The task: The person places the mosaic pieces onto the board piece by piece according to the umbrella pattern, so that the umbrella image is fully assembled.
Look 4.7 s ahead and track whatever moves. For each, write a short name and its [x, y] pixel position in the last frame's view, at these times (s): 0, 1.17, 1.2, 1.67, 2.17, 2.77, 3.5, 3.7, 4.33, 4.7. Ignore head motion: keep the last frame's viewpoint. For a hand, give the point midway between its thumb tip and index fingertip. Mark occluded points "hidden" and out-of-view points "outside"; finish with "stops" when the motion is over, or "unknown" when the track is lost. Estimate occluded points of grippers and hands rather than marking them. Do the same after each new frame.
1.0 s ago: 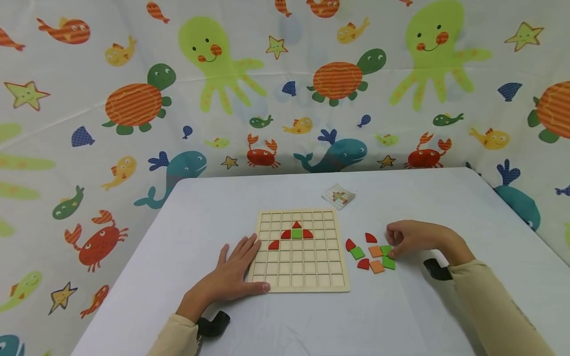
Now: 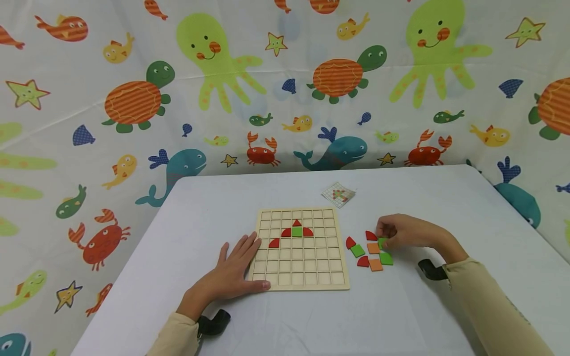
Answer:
green square tile: [382, 242] [343, 212] [339, 211] [300, 208] [283, 228] [284, 242] stops
right hand: [376, 245] [337, 211] [334, 210] [295, 208] [276, 226] [279, 240] [279, 243] [279, 244] [281, 225] [322, 223]

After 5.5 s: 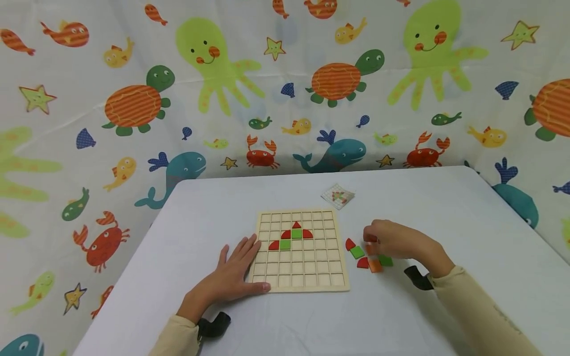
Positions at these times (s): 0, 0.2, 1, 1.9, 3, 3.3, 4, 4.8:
orange square tile: [372, 250] [372, 250] [361, 239] [306, 237] [298, 246] stops
right hand: [363, 253] [364, 254] [356, 240] [300, 236] [292, 247] [294, 248] [326, 237] [350, 256]

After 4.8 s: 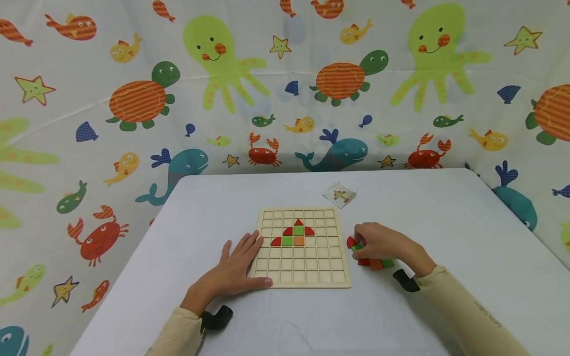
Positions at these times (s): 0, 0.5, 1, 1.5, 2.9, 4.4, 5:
green square tile: [357, 249] [359, 247] [361, 246] [363, 242] [314, 241] stops
right hand: [351, 253] [352, 253] [353, 254] [355, 250] [307, 238] [307, 230] [346, 218]

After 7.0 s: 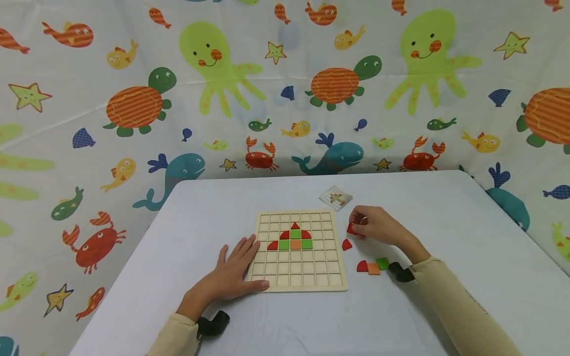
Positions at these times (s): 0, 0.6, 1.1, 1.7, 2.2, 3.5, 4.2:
red quarter-circle tile: [353, 228] [335, 234] [321, 240] [318, 244] stops
right hand: [346, 228] [330, 233] [316, 240] [311, 243] [312, 244] [351, 247] [376, 263]

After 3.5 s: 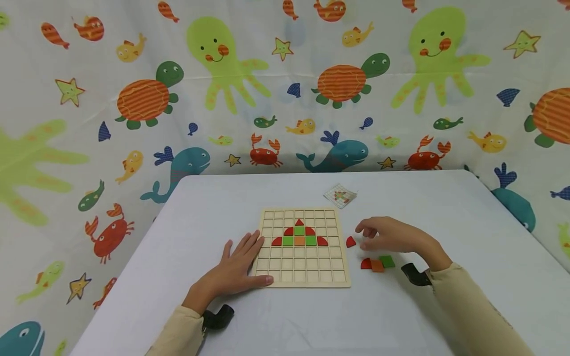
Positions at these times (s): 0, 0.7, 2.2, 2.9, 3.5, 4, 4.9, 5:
green square tile: [387, 261] [383, 256] [314, 241] [300, 252] stops
right hand: [354, 244] [379, 260] [309, 241] [298, 250] [297, 253] [297, 255] [343, 251] [354, 258]

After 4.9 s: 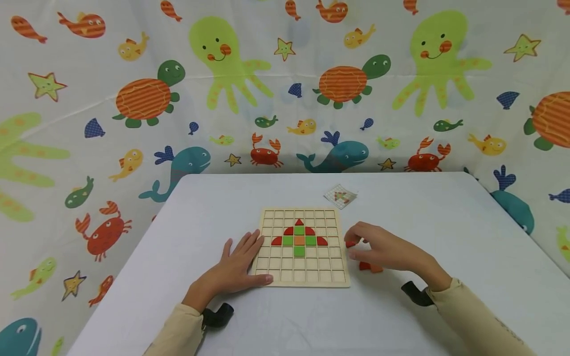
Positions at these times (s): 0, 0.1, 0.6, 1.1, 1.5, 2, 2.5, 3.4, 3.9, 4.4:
orange square tile: [377, 268] [377, 268] [375, 266] [374, 259] [344, 252] [304, 256] [298, 262] stops
right hand: [343, 251] [354, 257] [367, 266] [364, 259] [337, 252] [299, 257] [292, 262] [291, 266] [290, 269] [314, 241]

